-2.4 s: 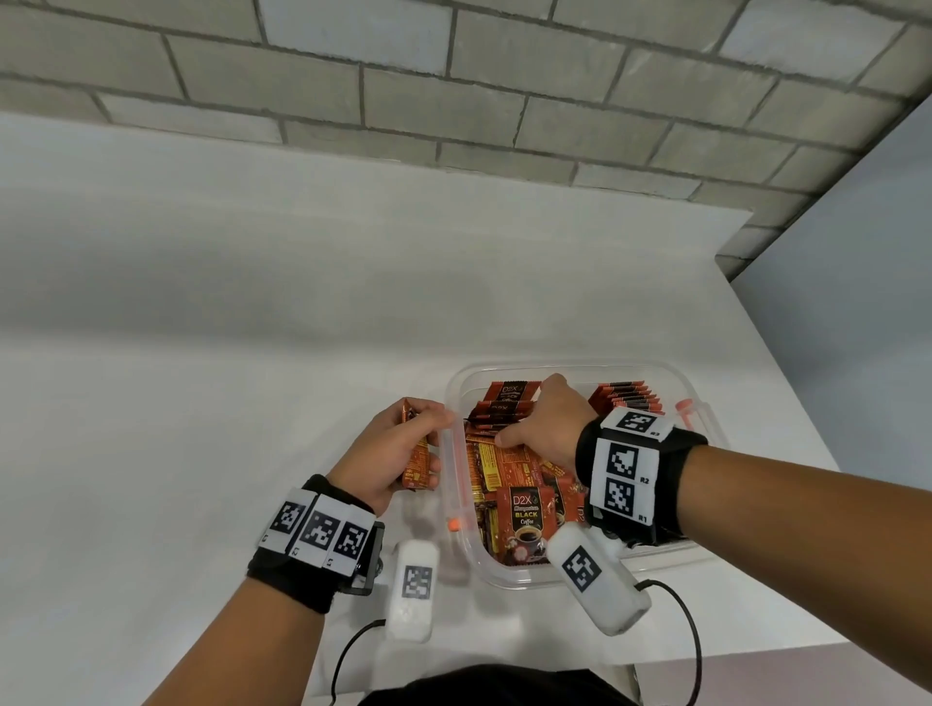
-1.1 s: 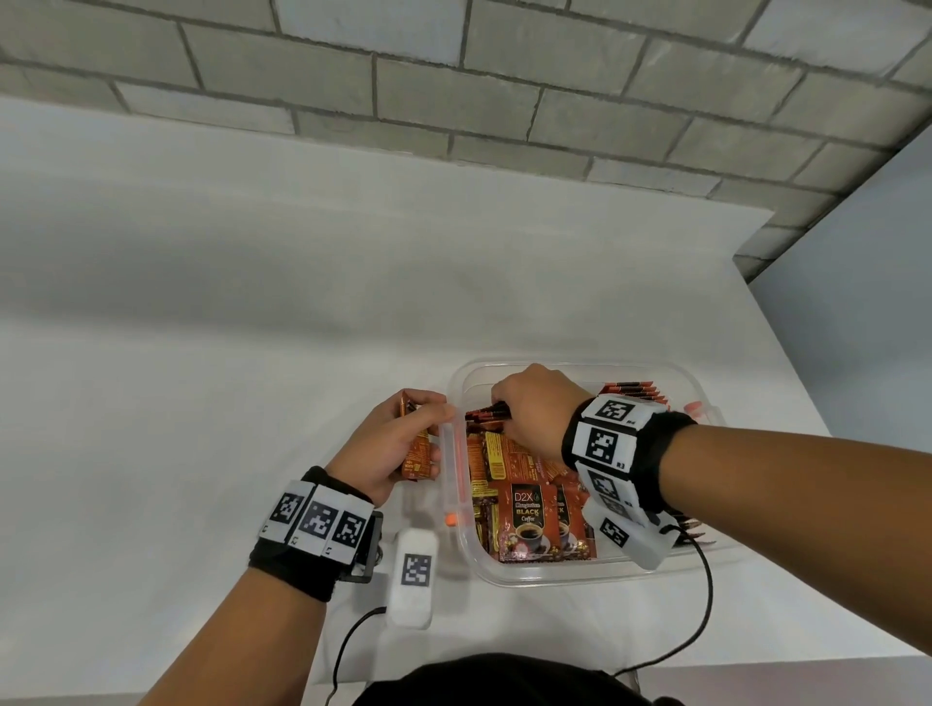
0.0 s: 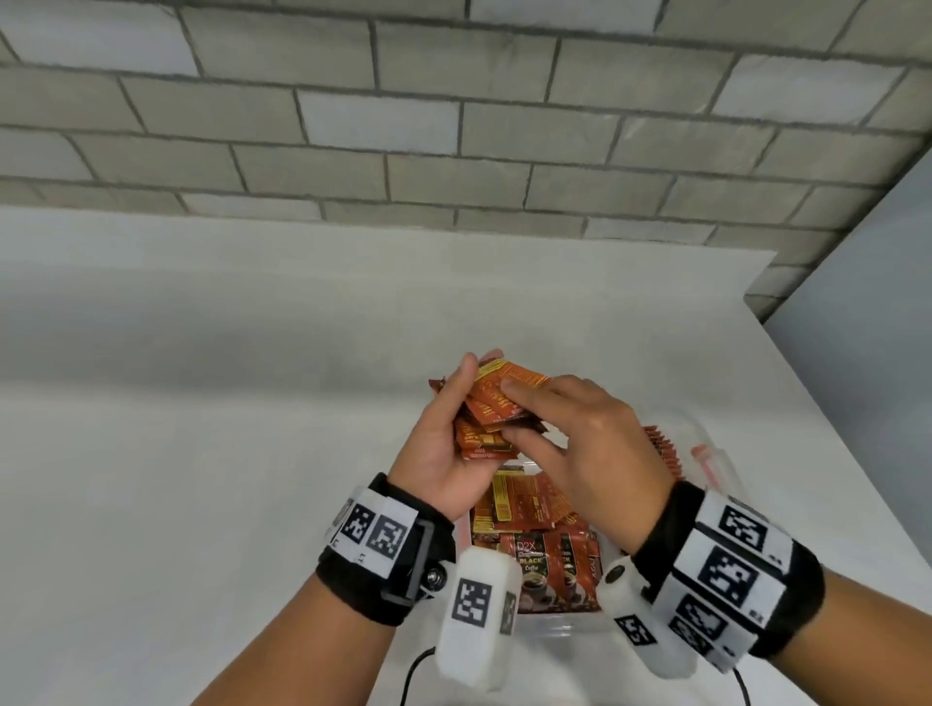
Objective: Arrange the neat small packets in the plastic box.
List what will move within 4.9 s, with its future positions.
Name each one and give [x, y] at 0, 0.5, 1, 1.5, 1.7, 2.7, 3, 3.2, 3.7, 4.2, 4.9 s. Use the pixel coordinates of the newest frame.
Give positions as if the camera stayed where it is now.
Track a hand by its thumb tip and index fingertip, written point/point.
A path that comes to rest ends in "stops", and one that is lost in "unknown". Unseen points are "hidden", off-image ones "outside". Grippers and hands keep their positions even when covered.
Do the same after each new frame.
stack of red-orange coffee packets: [485, 425] [513, 450] [519, 431] [413, 419] [416, 450] [421, 448] [421, 451] [426, 450] [422, 454] [421, 458] [449, 433]
loose pile of coffee packets: [534, 542] [534, 542] [534, 542] [534, 542] [531, 538] [521, 531] [521, 532] [523, 530] [522, 531] [519, 530] [524, 544]
left hand: [488, 360]/[511, 354] [545, 442]/[555, 396] [539, 418]/[560, 403] [430, 401]/[437, 372] [441, 429]/[440, 409] [448, 431]/[446, 417] [447, 432]/[446, 417] [450, 433]/[448, 418] [454, 436]/[449, 421] [454, 439]/[447, 425] [472, 434]/[479, 382]
right hand: [507, 432]/[501, 381] [495, 527]/[477, 351] [493, 495]/[498, 343] [555, 431]/[569, 451] [541, 440]/[570, 462] [524, 430]/[530, 462] [542, 425]/[557, 452] [518, 420]/[535, 454] [521, 454]/[539, 500] [519, 475]/[520, 516] [536, 428]/[534, 424]

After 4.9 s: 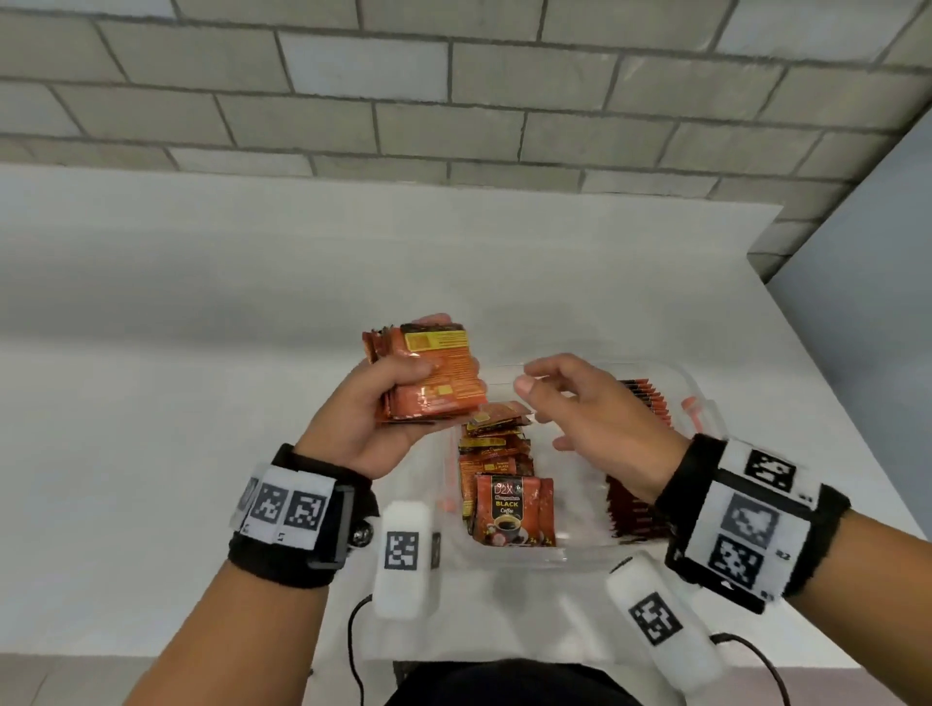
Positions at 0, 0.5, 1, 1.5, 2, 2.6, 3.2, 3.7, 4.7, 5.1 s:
stack of red-orange coffee packets: [428, 373] [548, 401] [566, 394] [558, 387] [544, 382] [556, 385] [563, 384] [567, 379] [605, 384] [576, 378]
left hand: [448, 371]/[460, 326] [585, 406]/[568, 339] [572, 410]/[576, 379] [539, 397]/[551, 359] [524, 384]/[533, 338] [543, 348]/[552, 357] [555, 383]/[555, 364] [541, 383]/[553, 363] [627, 368]/[644, 351] [613, 375]/[618, 358]
right hand: [516, 371]/[518, 371] [597, 375]/[580, 368] [607, 376]/[607, 361] [600, 368]/[600, 343] [583, 368]/[571, 352] [586, 367]/[566, 354] [600, 374]/[580, 349] [604, 367]/[580, 345] [608, 389]/[595, 305] [549, 435]/[553, 275]

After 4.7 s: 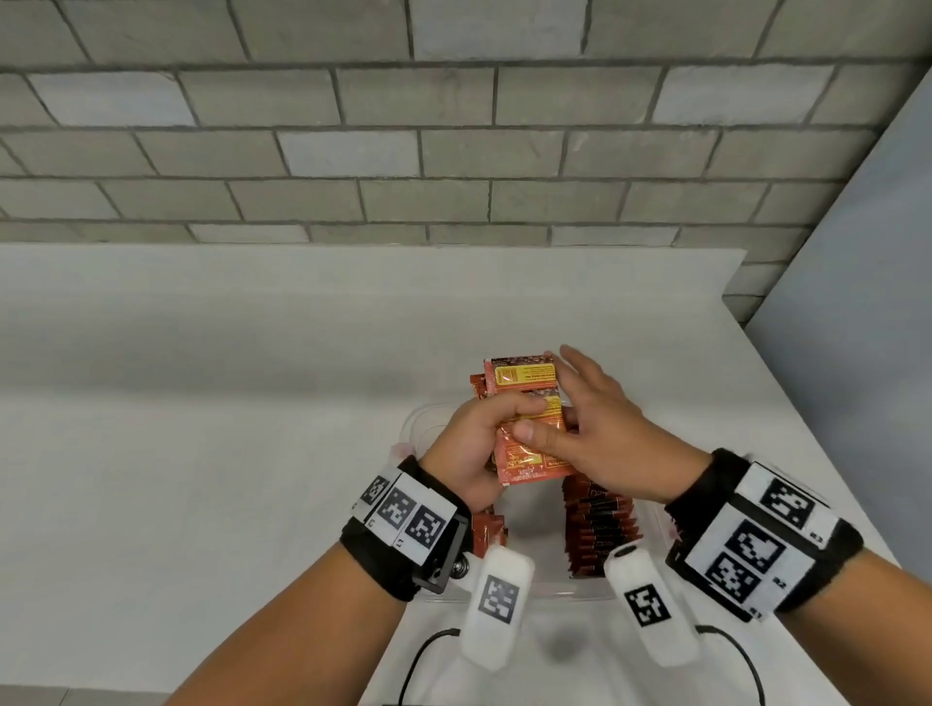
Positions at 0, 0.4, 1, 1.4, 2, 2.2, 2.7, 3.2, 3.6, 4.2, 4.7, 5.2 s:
stack of red-orange coffee packets: [526, 418] [492, 412] [471, 412] [447, 423] [417, 418] [413, 422] [412, 406] [359, 408] [365, 414] [367, 413] [373, 413] [413, 425]
red black-coffee packet: hidden hidden hidden hidden [473, 385] [445, 418] [470, 418] [522, 440] [528, 435] [528, 442] [525, 437] [521, 437]
left hand: [544, 403]/[562, 387] [520, 409]/[527, 393] [471, 393]/[513, 390] [453, 408]/[486, 398] [407, 399]/[463, 386] [432, 409]/[464, 374] [451, 398]/[452, 367] [368, 387]/[383, 371] [373, 394]/[389, 375] [378, 394]/[394, 378] [385, 394]/[400, 384] [426, 416]/[440, 384]
right hand: [511, 421]/[525, 346] [475, 467]/[469, 321] [445, 467]/[462, 332] [420, 472]/[436, 359] [482, 387]/[486, 378] [443, 458]/[450, 438] [481, 394]/[467, 381] [530, 420]/[534, 417] [539, 414]/[541, 416] [545, 421]/[544, 424] [537, 405]/[550, 406] [532, 429]/[529, 425]

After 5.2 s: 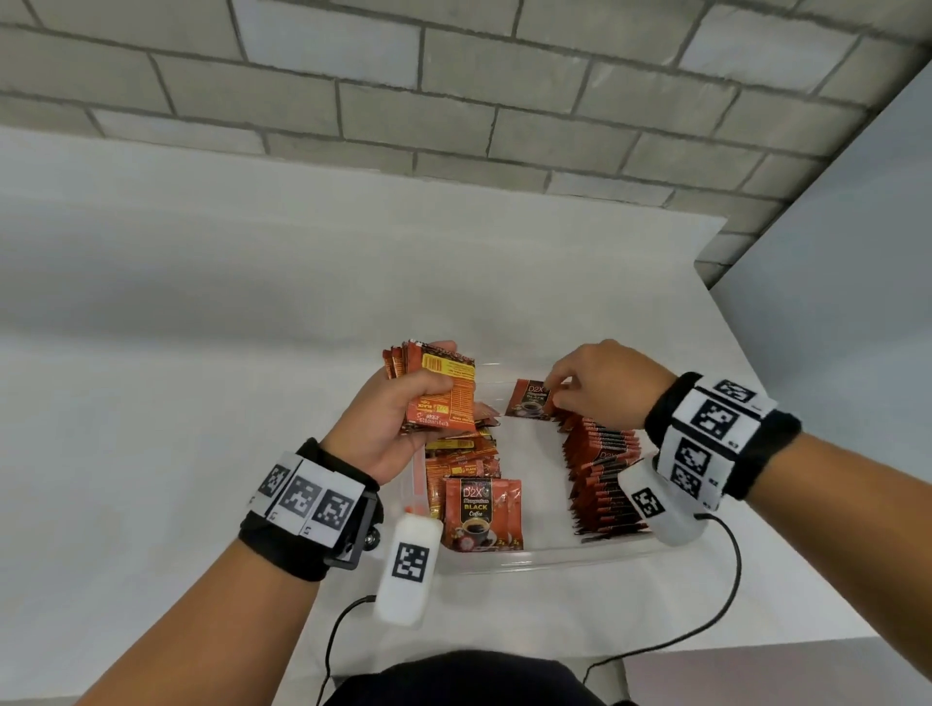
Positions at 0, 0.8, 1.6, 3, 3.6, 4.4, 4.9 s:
stack of red-orange coffee packets: [435, 387] [429, 386] [429, 386] [442, 397] [429, 394] [425, 402] [424, 404]
red black-coffee packet: hidden hidden hidden [489, 404] [550, 394] [525, 399] [524, 399]
left hand: [451, 378]/[464, 342] [444, 377]/[455, 342] [440, 375]/[454, 343] [493, 407]/[501, 350] [461, 380]/[453, 353] [455, 383]/[449, 356] [454, 384]/[450, 361]
right hand: [552, 392]/[543, 387] [547, 414]/[550, 418] [562, 380]/[546, 383] [515, 434]/[513, 414] [568, 376]/[565, 370] [544, 389]/[538, 386] [547, 381]/[558, 382]

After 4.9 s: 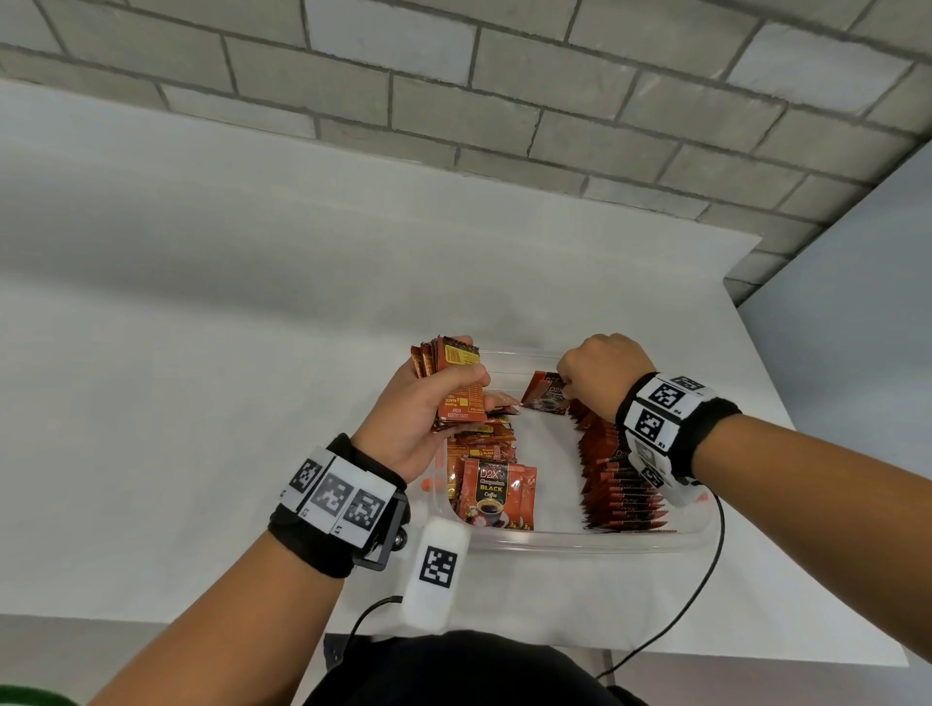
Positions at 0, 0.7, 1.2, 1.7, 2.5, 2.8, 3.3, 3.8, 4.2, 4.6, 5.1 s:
stack of red-orange coffee packets: [453, 381] [454, 382] [453, 382] [473, 392] [488, 398] [452, 374] [456, 380] [456, 381] [458, 382] [462, 382] [486, 391]
red black-coffee packet: [546, 392] [547, 393] [547, 395] [560, 405] [560, 405] [560, 405] hidden hidden hidden hidden hidden
red black-coffee packet: hidden hidden hidden [510, 398] [537, 413] [579, 379] [550, 396] [546, 396] [546, 396] [548, 396] [562, 396]
left hand: [484, 365]/[481, 344] [482, 365]/[481, 345] [480, 364]/[480, 347] [531, 394]/[531, 346] [541, 415]/[539, 354] [481, 350]/[482, 324] [475, 348]/[482, 328] [472, 348]/[481, 331] [476, 349]/[484, 332] [478, 347]/[487, 337] [513, 380]/[523, 350]
right hand: [570, 377]/[581, 380] [562, 368]/[571, 370] [556, 369]/[571, 367] [535, 374]/[529, 348] [543, 384]/[531, 333] [587, 360]/[582, 353] [570, 391]/[566, 390] [576, 383]/[571, 387] [580, 377]/[575, 381] [567, 377]/[577, 380] [598, 367]/[597, 364]

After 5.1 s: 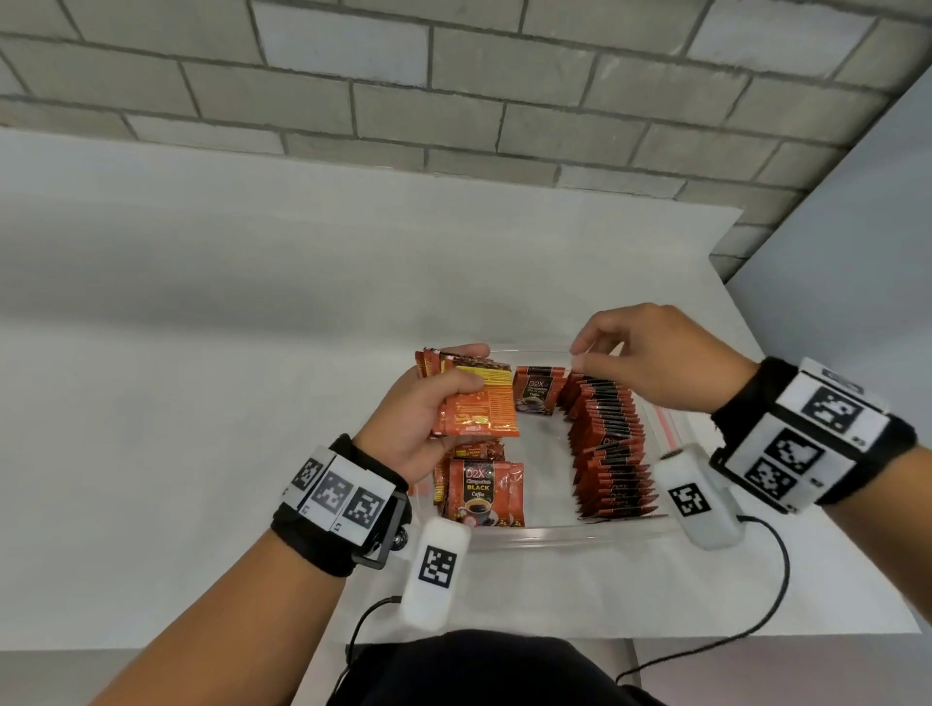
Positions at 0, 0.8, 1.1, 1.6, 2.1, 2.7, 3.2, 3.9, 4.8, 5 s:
stack of red-orange coffee packets: [460, 392] [434, 377] [469, 393] [436, 385] [434, 384] [436, 382] [435, 383] [434, 383] [447, 384] [459, 383]
red black-coffee packet: [479, 400] [482, 386] [521, 403] [533, 390] [527, 390] [526, 408] [522, 410] [524, 400] [539, 401] [539, 401]
red black-coffee packet: hidden hidden hidden hidden hidden hidden hidden hidden [483, 400] [504, 399]
left hand: [484, 379]/[495, 347] [488, 386]/[488, 335] [525, 409]/[511, 355] [467, 366]/[463, 333] [462, 362]/[460, 332] [459, 361]/[460, 332] [457, 359]/[459, 333] [456, 359]/[460, 334] [492, 387]/[494, 347] [515, 377]/[512, 349]
right hand: [569, 358]/[570, 355] [509, 426]/[503, 400] [528, 389]/[508, 360] [557, 381]/[544, 377] [552, 382]/[536, 382] [544, 373]/[543, 376] [538, 427]/[546, 426] [539, 426]/[533, 413] [537, 360]/[527, 327] [525, 377]/[524, 361]

